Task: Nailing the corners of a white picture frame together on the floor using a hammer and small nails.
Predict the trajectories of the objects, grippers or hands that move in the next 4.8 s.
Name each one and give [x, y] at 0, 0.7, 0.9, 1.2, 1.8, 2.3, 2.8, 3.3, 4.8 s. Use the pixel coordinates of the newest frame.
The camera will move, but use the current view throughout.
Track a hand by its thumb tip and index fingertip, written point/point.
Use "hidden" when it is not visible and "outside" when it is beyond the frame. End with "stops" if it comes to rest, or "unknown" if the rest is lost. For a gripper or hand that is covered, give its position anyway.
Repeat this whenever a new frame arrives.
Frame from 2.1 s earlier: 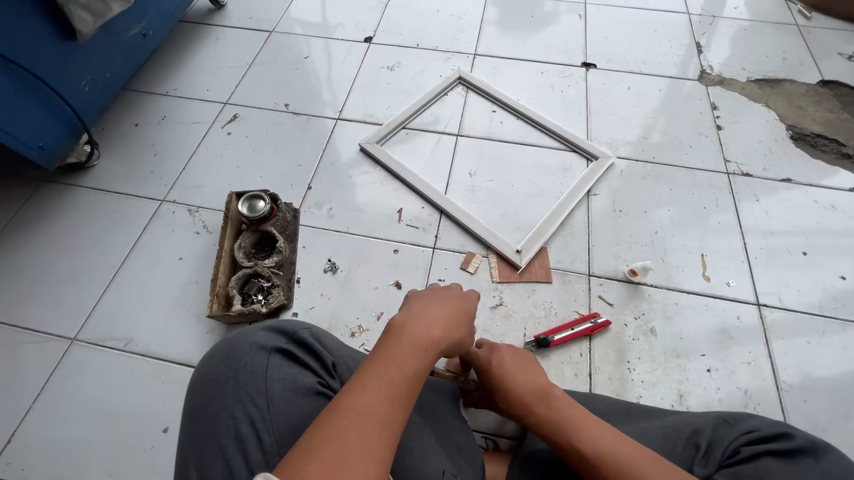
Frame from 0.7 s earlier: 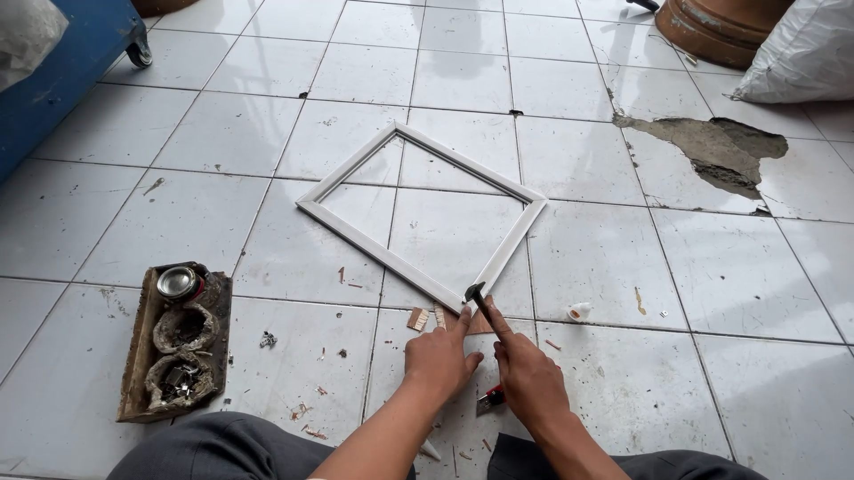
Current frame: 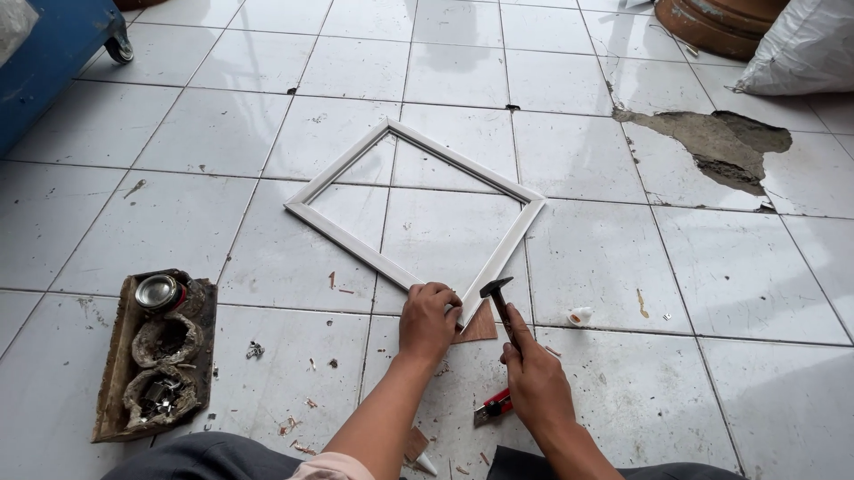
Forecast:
hammer with wooden handle: [510, 328] [513, 324] [514, 323] [512, 321] [516, 326] [511, 327] [510, 329] [495, 344] [487, 348]
left hand: [456, 310]/[459, 308] [450, 281]/[451, 285] [432, 271]/[435, 269] [445, 284]/[448, 285] [459, 316]/[460, 313] [461, 314]/[461, 310] [459, 320]/[458, 302] [463, 357]/[462, 322] [441, 361]/[464, 326]
right hand: [509, 347]/[510, 303] [513, 339]/[516, 301] [513, 339]/[516, 300] [510, 336]/[517, 297] [515, 341]/[519, 302] [510, 341]/[515, 302] [509, 346]/[513, 306] [502, 371]/[486, 315] [496, 370]/[478, 317]

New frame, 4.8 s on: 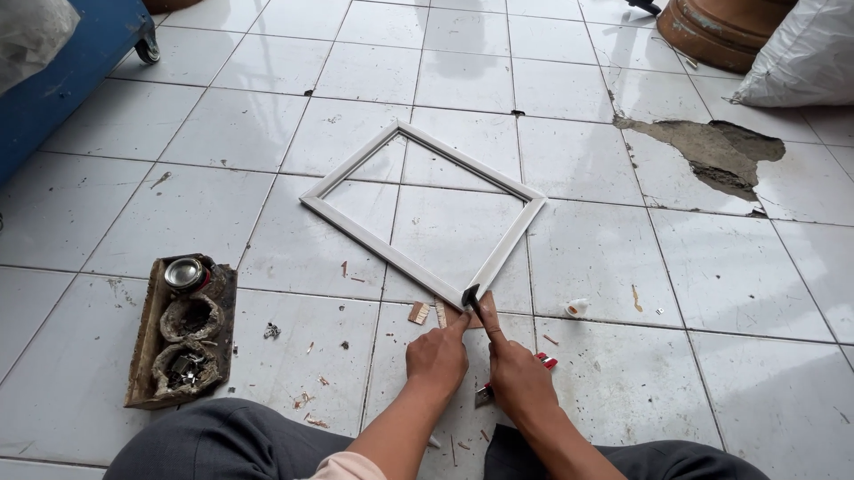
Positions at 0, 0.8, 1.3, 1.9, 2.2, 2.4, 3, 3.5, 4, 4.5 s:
hammer with wooden handle: [491, 333] [458, 354] [421, 371] [437, 383] [437, 383] [437, 383] [437, 383] [437, 383] [437, 383] [425, 373]
small metal nail: hidden hidden hidden hidden [296, 308] [377, 294] [427, 296] [466, 298] [463, 299] [459, 301]
left hand: [447, 345]/[469, 313] [417, 288]/[412, 305] [224, 194]/[245, 207] [190, 198]/[213, 203] [208, 196]/[230, 201] [298, 196]/[312, 211] [448, 331]/[452, 294] [456, 333]/[450, 290] [455, 334]/[450, 291] [413, 314]/[418, 298]
right hand: [499, 352]/[483, 303] [452, 364]/[461, 371] [370, 335]/[371, 328] [287, 328]/[284, 329] [298, 308]/[300, 308] [375, 290]/[383, 287] [482, 291]/[470, 277] [471, 303]/[468, 270] [468, 304]/[469, 269] [431, 391]/[434, 369]

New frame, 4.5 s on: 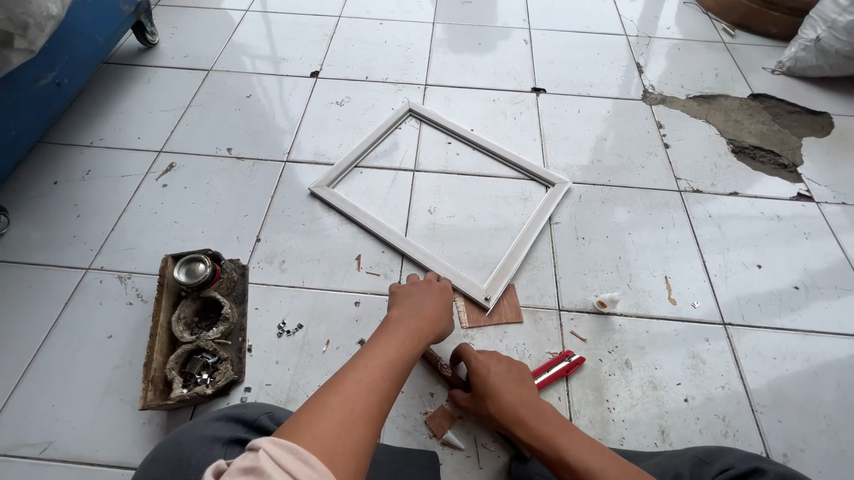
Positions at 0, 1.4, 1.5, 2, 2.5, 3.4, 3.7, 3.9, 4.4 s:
white picture frame: [440, 197] [440, 197] [440, 197] [440, 197] [440, 197] [445, 189] [479, 193] [490, 202] [483, 194]
hammer with wooden handle: [451, 375] [522, 316] [516, 330] [516, 335] [520, 335] [497, 360] stops
left hand: [437, 313]/[441, 295] [440, 340]/[475, 296] [444, 339]/[475, 296] [444, 339]/[475, 296] [444, 341]/[476, 299] [490, 275]/[493, 250] [398, 252]/[440, 249] [394, 254]/[426, 215] [466, 278]/[468, 277]
right hand: [458, 395]/[460, 371] [527, 344]/[521, 294] [521, 351]/[509, 299] [525, 354]/[507, 302] [525, 352]/[506, 300] [544, 269]/[523, 274] [590, 254]/[574, 270] [558, 269]/[541, 273] [526, 279]/[505, 284]

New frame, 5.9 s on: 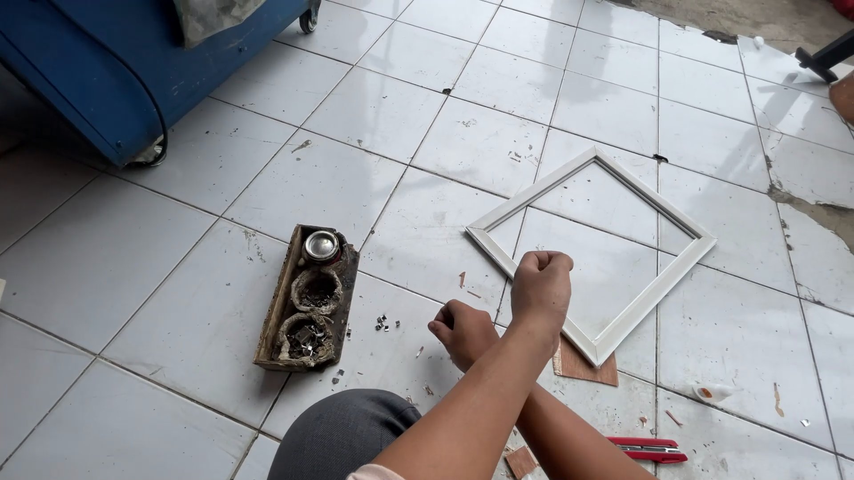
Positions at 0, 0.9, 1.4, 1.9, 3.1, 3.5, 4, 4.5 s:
hammer with wooden handle: [659, 428] [659, 428] [659, 428] [615, 431] [695, 388] [654, 394] [646, 398] [653, 395]
left hand: [566, 268]/[564, 262] [575, 408]/[589, 367] [579, 411]/[587, 374] [548, 372]/[565, 365] [543, 379]/[576, 340] stops
right hand: [435, 324]/[439, 325] [604, 351]/[600, 346] [604, 353]/[598, 345] [561, 430]/[577, 421] [645, 394]/[659, 349] [625, 399]/[617, 351] [622, 400]/[612, 353] [631, 397]/[632, 357]

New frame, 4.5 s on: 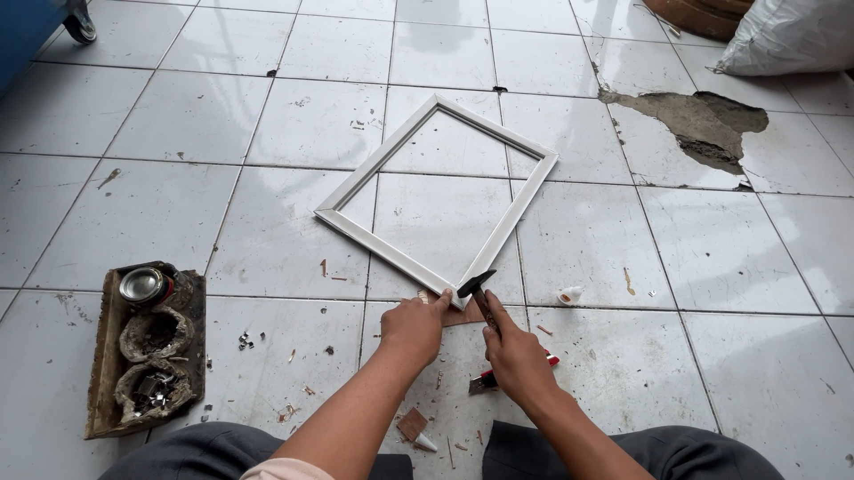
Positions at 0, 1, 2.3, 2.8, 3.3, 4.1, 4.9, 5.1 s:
hammer with wooden handle: [492, 324] hidden [449, 399] stops
small metal nail: hidden [249, 337] [460, 291] stops
left hand: [423, 336]/[449, 291] [373, 228]/[378, 229] [445, 339]/[446, 290] [448, 346]/[448, 293] [442, 340]/[442, 294] stops
right hand: [490, 329]/[489, 291] [255, 338]/[250, 333] [465, 295]/[461, 291] [461, 297]/[458, 293] [460, 294]/[461, 280] [465, 296]/[465, 291] stops

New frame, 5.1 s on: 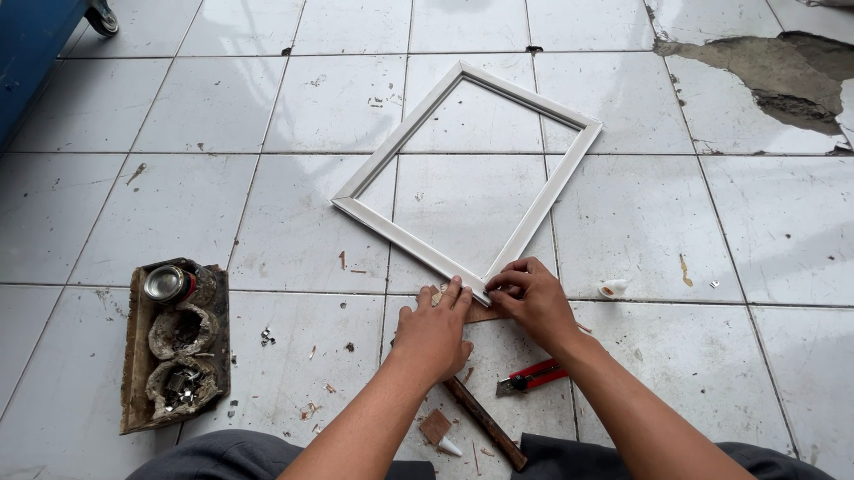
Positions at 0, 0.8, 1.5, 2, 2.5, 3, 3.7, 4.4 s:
hammer with wooden handle: [475, 412] [475, 412] [533, 341] [521, 339] [527, 321] [519, 328] [513, 349] [448, 444]
left hand: [467, 347]/[466, 294] [451, 295]/[448, 291] [439, 338]/[471, 284] [440, 334]/[471, 281] [440, 333]/[472, 283] [444, 331]/[473, 285] [445, 335]/[473, 287] [350, 299]/[369, 337]
right hand: [492, 293]/[489, 287] [472, 322]/[473, 316] [540, 358]/[535, 315] [527, 353]/[514, 297] [530, 341]/[527, 291] [527, 346]/[515, 293] [523, 356]/[497, 296] [444, 412]/[460, 402]

